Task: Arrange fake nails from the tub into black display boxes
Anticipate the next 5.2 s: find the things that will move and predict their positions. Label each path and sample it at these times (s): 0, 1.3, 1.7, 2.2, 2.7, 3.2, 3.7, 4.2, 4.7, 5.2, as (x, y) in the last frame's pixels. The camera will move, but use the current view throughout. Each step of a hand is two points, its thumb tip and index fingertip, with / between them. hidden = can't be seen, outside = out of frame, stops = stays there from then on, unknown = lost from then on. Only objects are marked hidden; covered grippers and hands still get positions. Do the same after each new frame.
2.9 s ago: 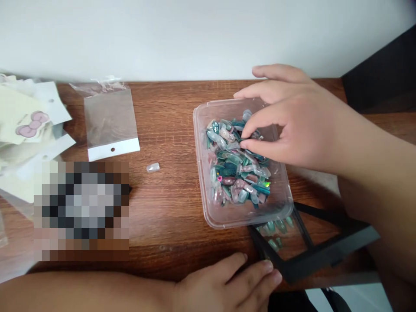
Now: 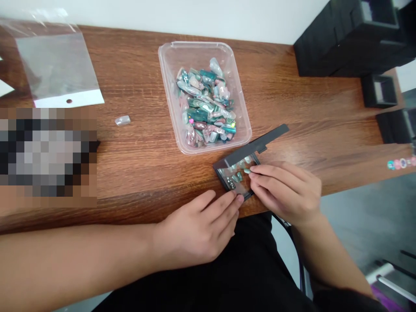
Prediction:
clear plastic tub of fake nails: (205, 97) (205, 97) (205, 97) (205, 97) (205, 97) (205, 97) (205, 97) (205, 97) (207, 104) (207, 105)
shiny pale blue fake nail: hidden hidden hidden (210, 114) (225, 89) (218, 73) (212, 88) hidden hidden hidden
left hand: (234, 230)/(240, 213) (232, 229)/(237, 217) (229, 235)/(238, 223) stops

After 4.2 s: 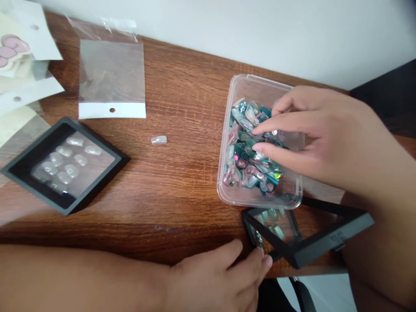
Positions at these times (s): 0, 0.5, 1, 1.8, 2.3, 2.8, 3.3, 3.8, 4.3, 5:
small grey-green fake nail: hidden hidden hidden (265, 153) (319, 147) (391, 228) (289, 226) stops
left hand: (246, 297)/(259, 288) (247, 298)/(259, 288) (248, 296)/(259, 286) (249, 298)/(260, 287) (249, 297)/(259, 278) (256, 300)/(263, 274) (258, 301)/(261, 276) (259, 298)/(266, 273) (253, 288)/(263, 275) (254, 293)/(266, 274)
right hand: (261, 145)/(260, 135) (256, 140)/(257, 136) (257, 143)/(242, 146) (270, 154)/(268, 158) (323, 146)/(318, 149) (364, 226)/outside (295, 234)/(297, 234) (300, 234)/(298, 227) (305, 239)/(312, 240) (276, 244)/(274, 230)

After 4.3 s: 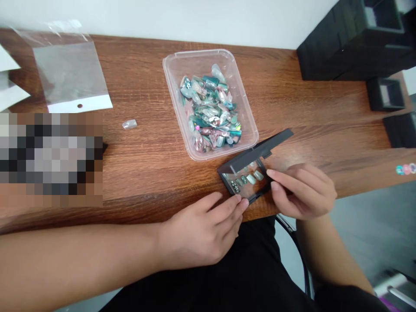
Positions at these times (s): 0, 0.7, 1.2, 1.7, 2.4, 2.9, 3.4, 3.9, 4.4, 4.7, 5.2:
left hand: (236, 229)/(243, 218) (237, 232)/(245, 216) (238, 234)/(244, 219) (236, 232)/(244, 218) (236, 232)/(245, 217) (237, 231)/(245, 217) (237, 233)/(245, 217) (237, 233)/(245, 218) (241, 237)/(245, 210) (241, 240)/(245, 210) (229, 228)/(245, 218)
right hand: (272, 182)/(268, 174) (252, 193)/(245, 180) (255, 185)/(246, 180) (254, 184)/(247, 176) (257, 179)/(252, 176) (259, 176)/(256, 173) (259, 174)/(261, 166) (288, 165)/(319, 134) (285, 155)/(294, 134) (276, 163)/(281, 142) (271, 194)/(263, 183)

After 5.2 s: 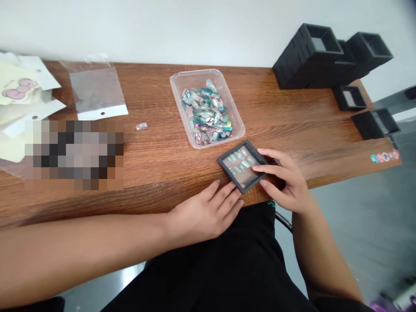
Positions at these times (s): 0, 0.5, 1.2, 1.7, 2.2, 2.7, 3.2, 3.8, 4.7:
black display box with teal nails: (243, 166) (240, 163) (237, 184) (237, 200) (241, 219) (234, 206) (44, 163) (75, 158) (23, 159)
left hand: (227, 215)/(241, 204) (235, 210)/(245, 177) (232, 212)/(245, 187) (230, 212)/(246, 203) (237, 220)/(245, 212) (232, 212)/(230, 205) (33, 172)/(38, 165) (99, 185)/(78, 165) (224, 208)/(249, 192)
right hand: (262, 180)/(253, 170) (252, 182)/(247, 173) (252, 198)/(246, 192) (256, 208)/(245, 207) (252, 209)/(246, 198) (249, 209)/(250, 196) (245, 215)/(247, 202) (246, 208)/(247, 205) (288, 201)/(280, 200)

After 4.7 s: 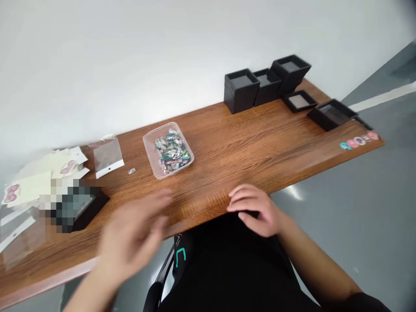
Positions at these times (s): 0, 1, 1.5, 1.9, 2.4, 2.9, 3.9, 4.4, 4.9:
empty black display box: (335, 113) (314, 115) (303, 110) (290, 105) (229, 163) (212, 165) (216, 167) (215, 169) (212, 174)
left hand: (180, 223)/(193, 208) (236, 202)/(241, 194) unknown
right hand: (242, 210)/(230, 210) (294, 120)/(301, 112) unknown

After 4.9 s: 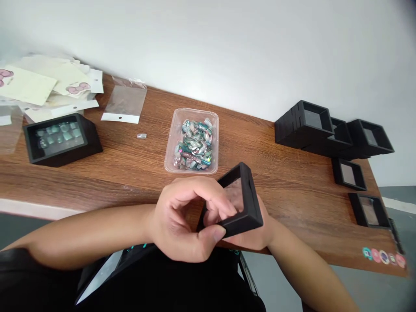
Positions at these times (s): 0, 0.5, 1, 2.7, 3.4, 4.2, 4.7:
empty black display box: (231, 204) (238, 208) (234, 191) (269, 192) (252, 212) (239, 206) (236, 203)
left hand: (227, 232)/(229, 221) (233, 262)/(240, 254) (230, 220)/(226, 203) (228, 217)/(224, 185) (233, 231)/(249, 214) (226, 256)/(251, 229) (230, 251)/(248, 226)
right hand: (216, 237)/(218, 230) (261, 218)/(248, 225) (236, 209)/(229, 215) unknown

